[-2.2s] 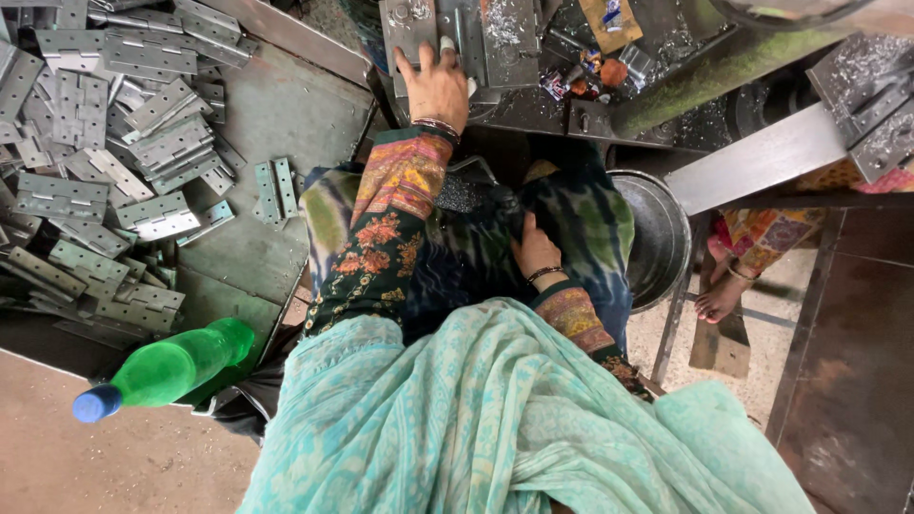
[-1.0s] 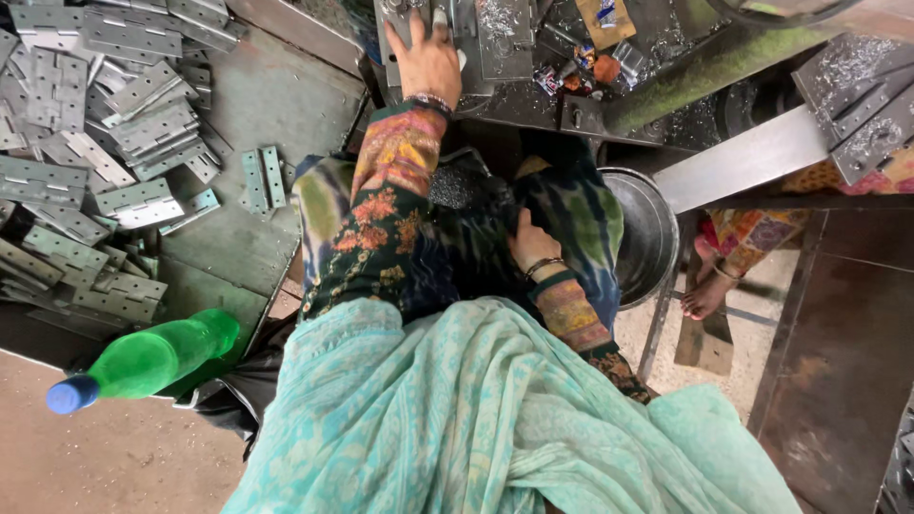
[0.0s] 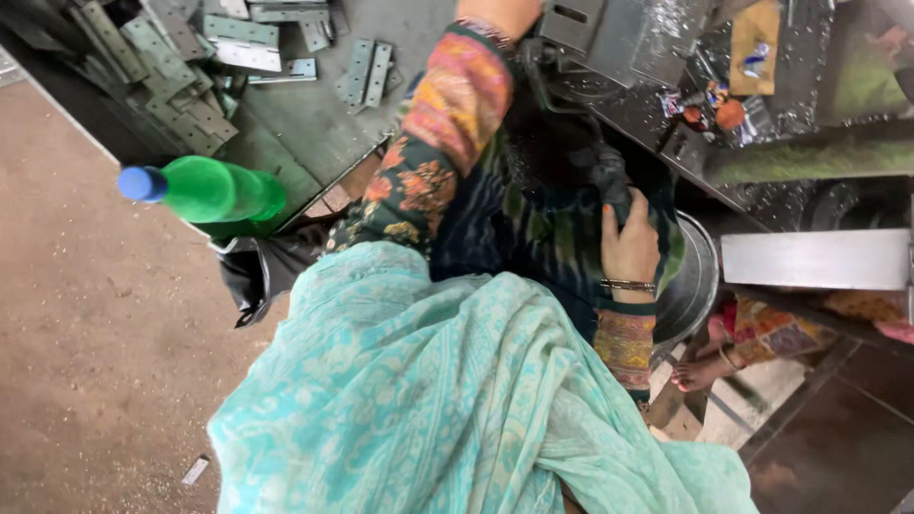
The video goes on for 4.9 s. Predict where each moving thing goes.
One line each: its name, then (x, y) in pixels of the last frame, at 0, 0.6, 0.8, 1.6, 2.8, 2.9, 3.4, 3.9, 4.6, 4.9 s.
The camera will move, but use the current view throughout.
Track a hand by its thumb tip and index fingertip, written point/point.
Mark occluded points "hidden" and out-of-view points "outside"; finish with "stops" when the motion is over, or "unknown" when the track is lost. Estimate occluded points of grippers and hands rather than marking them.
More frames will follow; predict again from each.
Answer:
steel butt hinge: (367, 74) (365, 57) (369, 44) (616, 26) (616, 4) (616, 5) (616, 2) outside outside (609, 35)
cloth-wrapped machine lever handle: (607, 174) (602, 169) (603, 169) (610, 180) (583, 192) (595, 185) (591, 193) (585, 201) (589, 184) (595, 183)
left hand: (490, 29)/(485, 1) (357, 75)/(352, 50) (361, 60)/(343, 29) (595, 100)/(599, 75) (590, 59)/(594, 45) (589, 60)/(592, 48) (592, 40)/(601, 23) (598, 36)/(598, 24) (590, 29)/(589, 18) (565, 91)/(570, 79)
right hand: (607, 205)/(631, 184) (606, 206)/(628, 187) (606, 205)/(632, 186) (603, 209)/(631, 189) (575, 225)/(600, 219) (588, 226)/(614, 218) (582, 230)/(609, 222) (574, 227)/(600, 218) (580, 225)/(607, 213) (585, 217)/(611, 206)

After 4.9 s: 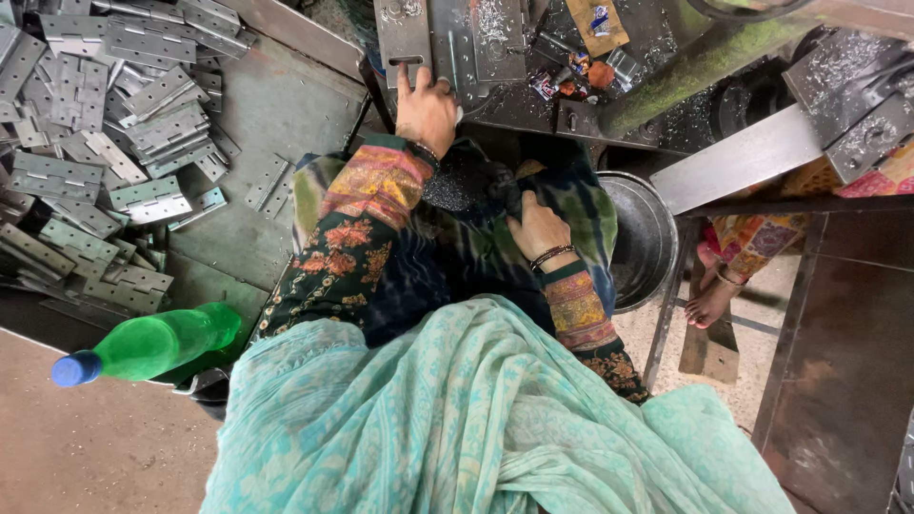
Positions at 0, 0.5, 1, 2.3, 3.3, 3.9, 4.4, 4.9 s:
steel butt hinge: (454, 60) (467, 64) (493, 53) (457, 33) (453, 27) (455, 23) hidden hidden
left hand: (441, 120)/(442, 108) (441, 86)/(445, 63) (440, 67)/(435, 33) (451, 81)/(447, 71) (450, 63)/(447, 50) (453, 54)/(447, 33) (272, 143)/(256, 133) (274, 189)/(258, 170)
right hand: (507, 220)/(527, 200) (516, 184)/(533, 168) (521, 86)/(533, 72) (505, 234)/(526, 200) (504, 233)/(521, 199) (503, 231)/(522, 204) (508, 211)/(523, 178) (509, 209)/(521, 178)

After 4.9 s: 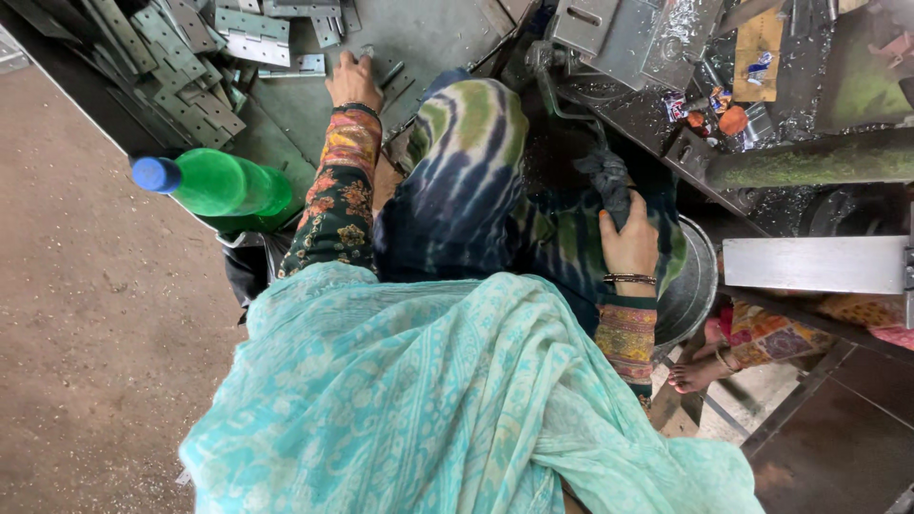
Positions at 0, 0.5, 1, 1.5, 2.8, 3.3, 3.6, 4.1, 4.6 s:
steel butt hinge: (380, 77) (417, 43) (632, 42) (633, 31) hidden hidden hidden (622, 39) (640, 41)
cloth-wrapped machine lever handle: (607, 174) (604, 179) (611, 187) (606, 194) (591, 196) (599, 190) (582, 201) (594, 194) (598, 187)
left hand: (374, 91)/(368, 66) (404, 44)/outside (597, 34)/outside (606, 69)/(616, 56) unknown
right hand: (605, 213)/(631, 189) (600, 218)/(631, 194) (600, 217)/(631, 193) (594, 220)/(626, 199) (578, 233)/(608, 212) (587, 230)/(617, 211) (569, 227)/(599, 211) (585, 223)/(615, 202) (589, 211)/(618, 196)

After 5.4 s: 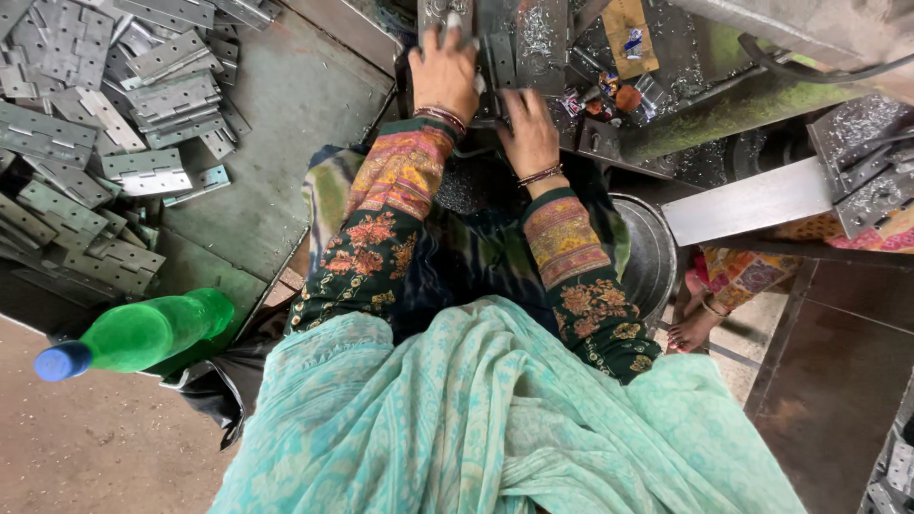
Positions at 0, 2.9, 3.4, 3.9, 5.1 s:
left hand: (461, 83)/(466, 41) (429, 48)/(425, 37) unknown
right hand: (505, 125)/(507, 90) (518, 227)/(538, 199) (518, 230)/(534, 198) (523, 230)/(541, 199) (522, 227)/(541, 194)

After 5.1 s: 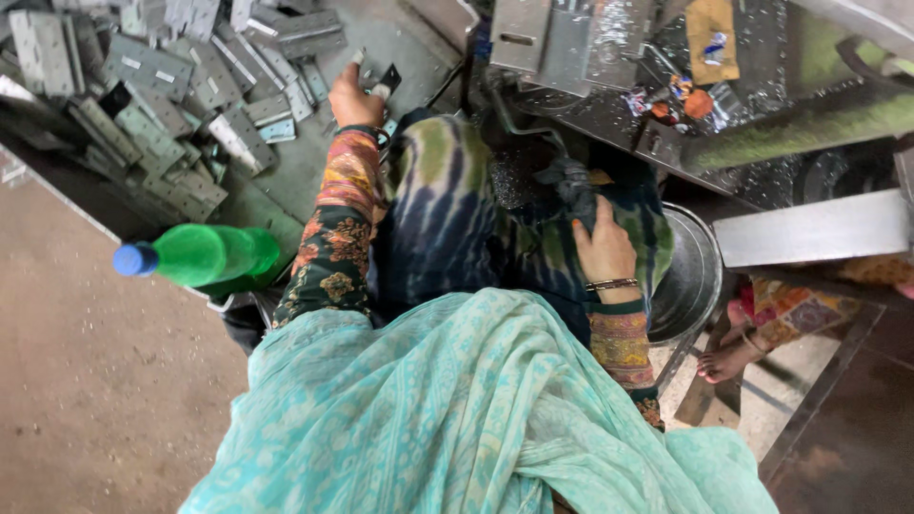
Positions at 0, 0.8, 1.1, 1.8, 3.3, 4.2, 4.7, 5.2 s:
steel butt hinge: (378, 81) (571, 54) (571, 50) (566, 40) (569, 38) (572, 43) (569, 41) (570, 29)
left hand: (385, 88)/(364, 58) (561, 107)/(570, 90) (555, 108)/(557, 91) (555, 110)/(569, 83) (557, 92)/(563, 61) (543, 100)/(544, 84) (537, 104)/(540, 82) (531, 87)/(539, 70)
right hand: (576, 223)/(600, 194) (580, 225)/(606, 195) (581, 225)/(607, 194) (581, 225)/(607, 194) (591, 170)/(621, 127) (566, 132)/(590, 69) (557, 140)/(590, 71) (570, 165)/(610, 104)

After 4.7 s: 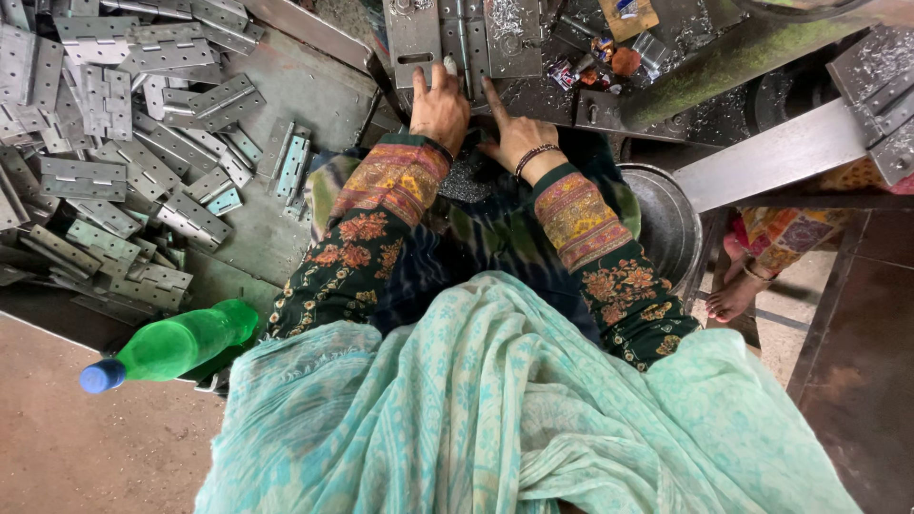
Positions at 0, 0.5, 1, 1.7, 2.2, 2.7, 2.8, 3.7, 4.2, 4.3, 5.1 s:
steel butt hinge: (464, 51) (461, 39) (457, 30) (449, 19) hidden hidden hidden hidden (459, 69) (465, 75) (465, 74)
left hand: (454, 119)/(451, 97) (443, 105)/(446, 85) (449, 79)/(445, 64) (446, 56)/(448, 36) (449, 35)/(445, 29) (447, 12)/(443, 7) (447, 17)/(445, 12) (445, 46)/(440, 27) (453, 125)/(453, 106) (452, 114)/(454, 92) (434, 79)/(429, 47)
right hand: (483, 149)/(493, 75) (501, 172)/(520, 104) (509, 235)/(529, 202) (514, 236)/(536, 212) (500, 227)/(524, 192) (504, 227)/(524, 200) (505, 225)/(525, 198) (505, 219)/(524, 196) (502, 213)/(526, 189) (498, 213)/(526, 188) (499, 110)/(487, 85)

